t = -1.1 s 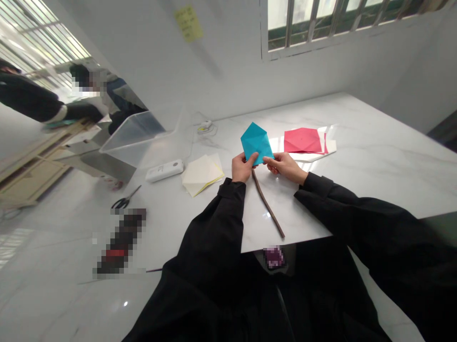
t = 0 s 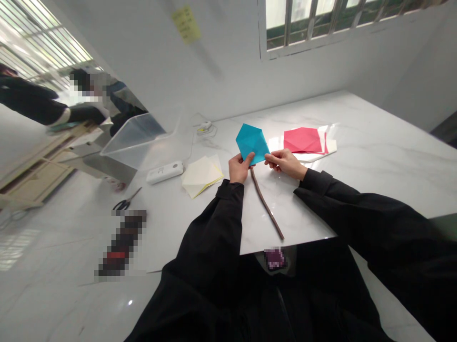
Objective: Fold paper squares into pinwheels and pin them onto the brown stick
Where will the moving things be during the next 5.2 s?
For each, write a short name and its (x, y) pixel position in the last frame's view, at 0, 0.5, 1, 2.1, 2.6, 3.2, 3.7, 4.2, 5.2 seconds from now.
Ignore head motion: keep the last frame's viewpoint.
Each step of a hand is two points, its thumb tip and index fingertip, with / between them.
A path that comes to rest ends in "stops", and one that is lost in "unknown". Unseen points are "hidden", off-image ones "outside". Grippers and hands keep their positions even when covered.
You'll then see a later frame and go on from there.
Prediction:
blue paper square: (252, 143) (257, 137) (258, 136) (254, 146) (257, 148) (263, 151) (263, 161) stops
left hand: (256, 151)/(253, 156) (263, 155)/(259, 158) (259, 152)/(258, 160) (262, 155)/(260, 159) (261, 154)/(258, 162) (266, 157)/(262, 159) (258, 155)/(253, 148) (259, 158)/(259, 160) (261, 158)/(258, 148)
right hand: (265, 154)/(266, 165) (268, 150)/(269, 161) (269, 149)/(270, 159) (265, 157)/(268, 166) (264, 160)/(268, 164) (264, 160)/(266, 162) (263, 170)/(267, 170) (264, 167)/(267, 169) (263, 160)/(263, 164)

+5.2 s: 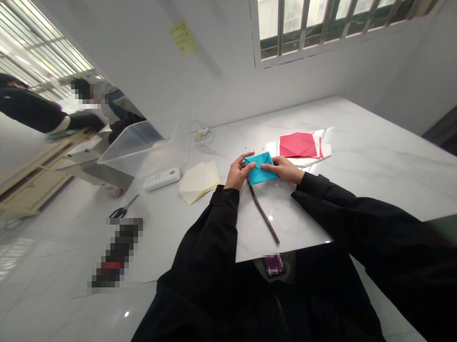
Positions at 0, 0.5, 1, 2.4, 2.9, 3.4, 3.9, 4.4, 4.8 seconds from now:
left hand: (257, 164)/(254, 154) (253, 159)/(251, 161) (251, 158)/(249, 157) (261, 160)/(258, 167) stops
right hand: (259, 166)/(260, 170) (261, 164)/(261, 167) (261, 165)/(262, 167) (260, 161)/(264, 165) (268, 150)/(272, 157) stops

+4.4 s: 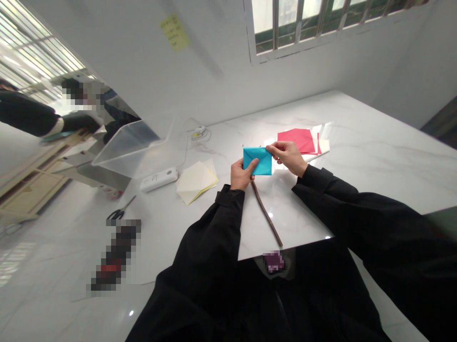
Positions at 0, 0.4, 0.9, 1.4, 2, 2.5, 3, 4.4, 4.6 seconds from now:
right hand: (266, 146)/(268, 153) (266, 146)/(268, 153) (267, 146)/(271, 159) (265, 148)/(270, 158) (266, 146)/(272, 157) (256, 162)/(260, 167) (256, 163)/(263, 168) (258, 160)/(262, 163) (259, 161)/(262, 163)

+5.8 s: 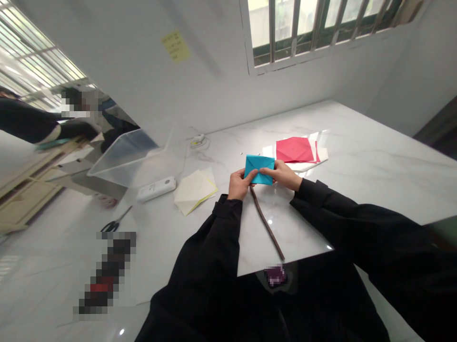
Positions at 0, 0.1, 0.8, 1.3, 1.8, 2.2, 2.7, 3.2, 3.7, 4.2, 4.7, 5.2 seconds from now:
blue paper square: (259, 169) (259, 170) (227, 163) (228, 164) (231, 165) (240, 165) (246, 166) (250, 168) stops
small pin: hidden hidden (258, 156) (248, 157) (256, 172) (257, 171) (258, 163) (252, 168) stops
left hand: (260, 170)/(256, 176) (260, 170)/(256, 177) (226, 163)/(227, 170) (227, 164)/(228, 172) (231, 164)/(231, 173) (240, 165)/(239, 174) (246, 166)/(244, 175) (253, 169)/(249, 175) (251, 168)/(250, 174) (246, 164)/(250, 170) (250, 167)/(252, 166) (254, 170)/(253, 166)
right hand: (259, 171)/(263, 174) (258, 171)/(262, 174) (260, 166)/(259, 164) (249, 157)/(248, 158) (256, 170)/(257, 171) (254, 168)/(258, 171) (257, 162)/(259, 162) (255, 168)/(254, 169) stops

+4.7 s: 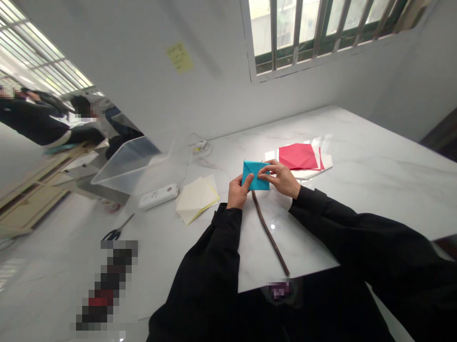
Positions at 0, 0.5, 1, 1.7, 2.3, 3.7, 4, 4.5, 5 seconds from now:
left hand: (254, 175)/(256, 173) (258, 178)/(256, 173) (258, 177)/(257, 174) (259, 176)/(258, 175) (259, 177)/(257, 176) (260, 177)/(258, 178) (256, 175)/(256, 174) (258, 178)/(253, 176) (246, 174)/(245, 177)
right hand: (258, 175)/(258, 176) (259, 176)/(258, 176) (259, 175)/(259, 174) (259, 174)/(263, 158) (260, 176)/(262, 167) (260, 176)/(261, 174) (259, 173)/(263, 170) (257, 179)/(259, 172) (261, 174)/(262, 170)

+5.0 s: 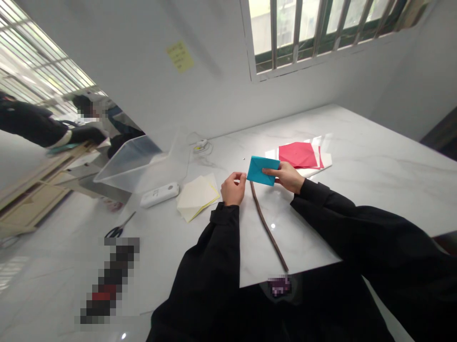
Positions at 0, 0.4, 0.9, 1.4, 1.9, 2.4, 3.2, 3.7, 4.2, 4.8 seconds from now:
blue paper square: (263, 170) (263, 169) (270, 174) (267, 178) (271, 173) (273, 172) (272, 175) (270, 171) (262, 169) (263, 168)
brown stick: (267, 229) (265, 232) (239, 228) (240, 226) (246, 227) (253, 229) (252, 232) (251, 232) (247, 231) (262, 232)
left hand: (246, 172)/(246, 176) (256, 185)/(254, 178) (258, 179)/(258, 166) (259, 182)/(260, 167) (261, 184)/(261, 183) (267, 187)/(265, 166) (265, 187)/(267, 168) (261, 180)/(265, 166) (260, 173)/(259, 175) (260, 174)/(258, 179)
right hand: (260, 172)/(262, 168) (264, 170)/(263, 169) (271, 174)/(267, 173) (267, 176)/(271, 173) (268, 173)/(271, 170) (268, 173)/(270, 170) (269, 176)/(271, 172) (267, 176)/(265, 172) (263, 172)/(260, 167) (263, 169)/(262, 164)

